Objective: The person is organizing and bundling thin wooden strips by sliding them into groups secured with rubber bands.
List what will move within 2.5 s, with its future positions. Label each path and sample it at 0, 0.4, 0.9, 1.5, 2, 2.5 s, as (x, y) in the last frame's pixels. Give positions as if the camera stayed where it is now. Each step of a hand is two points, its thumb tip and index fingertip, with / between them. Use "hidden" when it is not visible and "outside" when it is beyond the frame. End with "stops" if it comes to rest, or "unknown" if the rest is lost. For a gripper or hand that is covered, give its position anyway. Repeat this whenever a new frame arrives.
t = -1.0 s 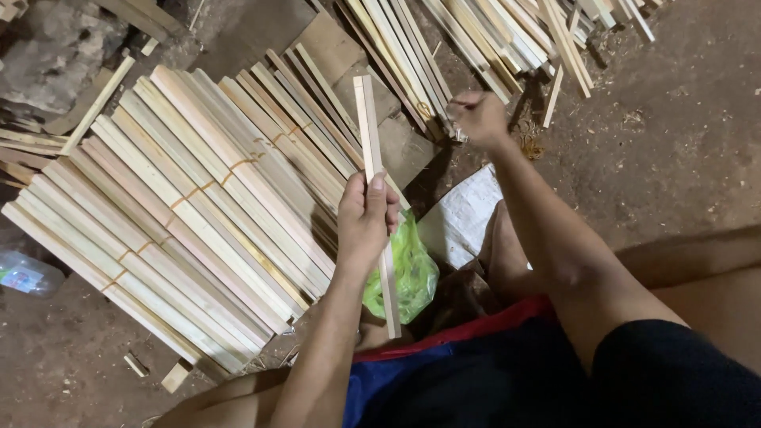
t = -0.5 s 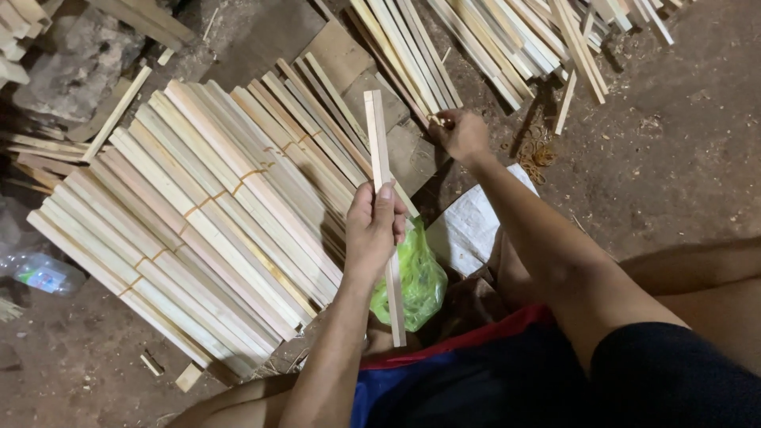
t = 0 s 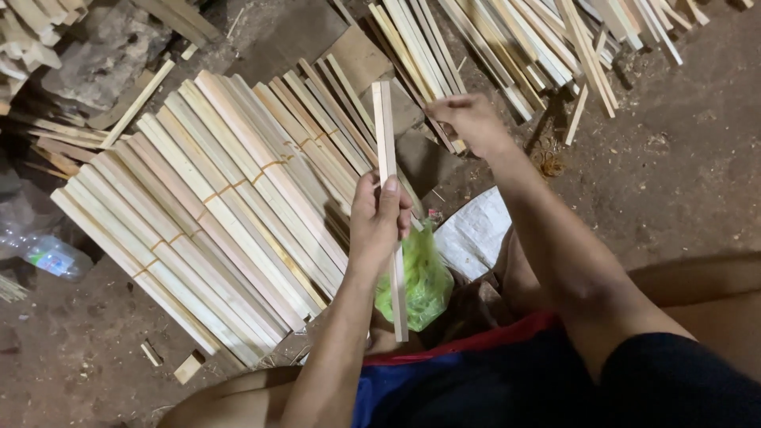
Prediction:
small bundle of pale wooden strips: (391, 212) (356, 217) (387, 256) (327, 234) (421, 238) (391, 220)
orange rubber band: (414, 151) (366, 184) (357, 212) (343, 255) (360, 217) (378, 176)
left hand: (389, 180)/(393, 170) (346, 184)/(362, 176) (395, 238)/(411, 230) (307, 183)/(316, 192) (444, 234)/(430, 244) (407, 205)/(392, 190)
right hand: (431, 111)/(432, 109) (369, 179)/(372, 179) (432, 98)/(415, 117) (367, 260)/(352, 268) (513, 27)/(448, 63) (388, 194)/(390, 192)

